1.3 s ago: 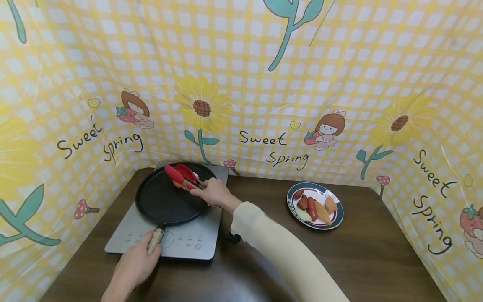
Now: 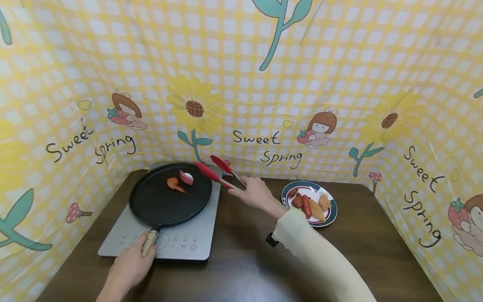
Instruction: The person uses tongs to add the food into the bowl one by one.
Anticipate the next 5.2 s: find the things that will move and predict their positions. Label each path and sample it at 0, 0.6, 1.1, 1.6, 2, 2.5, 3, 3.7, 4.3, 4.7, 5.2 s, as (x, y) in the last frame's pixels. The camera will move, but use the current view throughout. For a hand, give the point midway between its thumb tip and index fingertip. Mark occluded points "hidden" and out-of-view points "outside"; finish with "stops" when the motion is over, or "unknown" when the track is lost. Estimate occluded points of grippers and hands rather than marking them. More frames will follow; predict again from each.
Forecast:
red kitchen tongs: (223, 175) (254, 183) (277, 194) (298, 203) (311, 211) (317, 216) stops
right hand: (227, 189) (254, 198) (277, 208) (296, 206) (309, 224) (317, 232) (319, 228) (319, 232) (320, 233) (317, 232) (315, 230)

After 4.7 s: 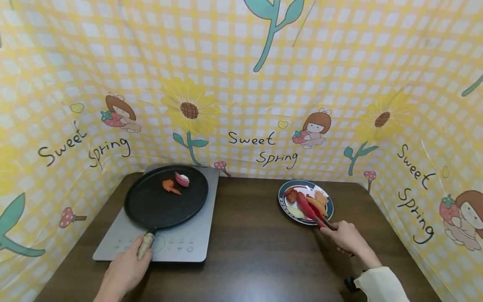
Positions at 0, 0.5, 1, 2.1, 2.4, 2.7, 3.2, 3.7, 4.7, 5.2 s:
red kitchen tongs: (317, 215) (317, 216) (316, 215) (302, 213) (298, 211) (290, 208) (278, 202) (270, 200) (242, 204) (230, 210)
red toy sausage: (303, 203) (303, 201) (302, 197) (284, 187) (278, 183) (272, 180) (259, 174) (252, 173) (221, 178) (205, 185)
right hand: (313, 231) (311, 229) (310, 226) (298, 227) (292, 225) (286, 222) (273, 215) (265, 212) (238, 216) (228, 223)

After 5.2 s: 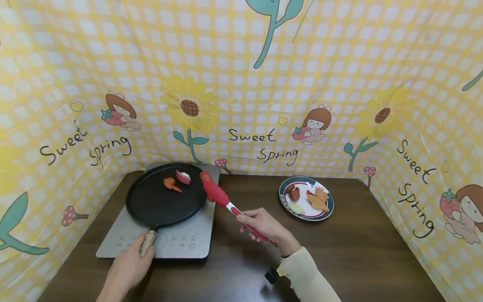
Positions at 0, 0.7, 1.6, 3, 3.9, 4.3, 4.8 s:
red kitchen tongs: (231, 207) (213, 209) (199, 205) (191, 205) (183, 201) (180, 200) (176, 198)
red toy sausage: (207, 182) (192, 190) (180, 193) (172, 196) (166, 192) (163, 190) (160, 187)
right hand: (229, 220) (215, 222) (204, 219) (198, 217) (191, 214) (186, 212) (181, 211)

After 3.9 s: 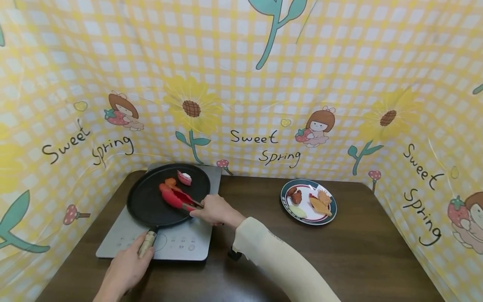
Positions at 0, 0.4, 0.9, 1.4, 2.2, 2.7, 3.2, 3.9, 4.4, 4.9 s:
red kitchen tongs: (183, 202) (180, 200) (176, 199) (173, 197) (173, 191) (202, 183) (245, 187) (287, 198) (299, 203) (304, 206)
red toy sausage: (167, 192) (163, 191) (160, 188) (158, 187) (156, 192) stops
right hand: (191, 215) (186, 213) (181, 212) (177, 211) (180, 206) (208, 198) (247, 203) (286, 212) (298, 214) (302, 216)

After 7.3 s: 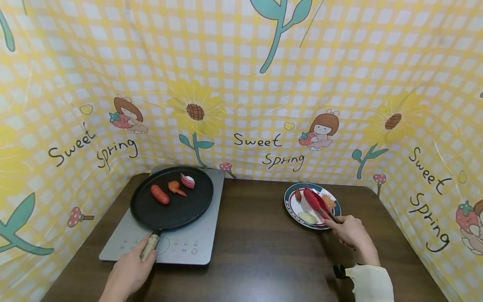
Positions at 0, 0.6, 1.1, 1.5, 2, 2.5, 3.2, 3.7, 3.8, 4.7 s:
red kitchen tongs: (323, 209) (320, 207) (317, 207) (312, 209) (305, 210) (293, 211) (270, 209) (255, 205) (252, 204) (231, 202)
dark brown toy meat piece: (309, 195) (305, 190) (301, 188) (294, 187) (285, 187) (271, 187) (246, 187) (231, 184) (227, 183) (208, 184)
right hand: (318, 224) (314, 221) (311, 220) (306, 220) (299, 219) (290, 224) (267, 222) (252, 217) (249, 216) (230, 215)

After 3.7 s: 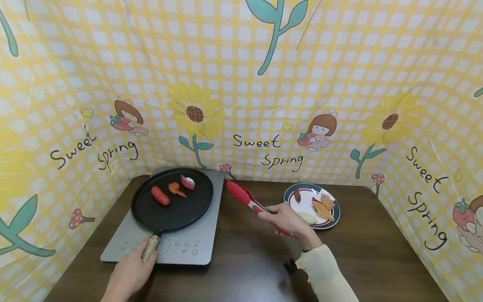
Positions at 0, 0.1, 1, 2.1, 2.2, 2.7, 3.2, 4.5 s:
red kitchen tongs: (254, 205) (251, 204) (230, 202) (217, 196) (217, 196) (212, 190) (209, 187) (206, 189)
dark brown toy meat piece: (230, 185) (227, 184) (208, 185) (201, 183) stops
right hand: (251, 217) (248, 216) (230, 215) (217, 209) (217, 208) (215, 204) (211, 202) (208, 204)

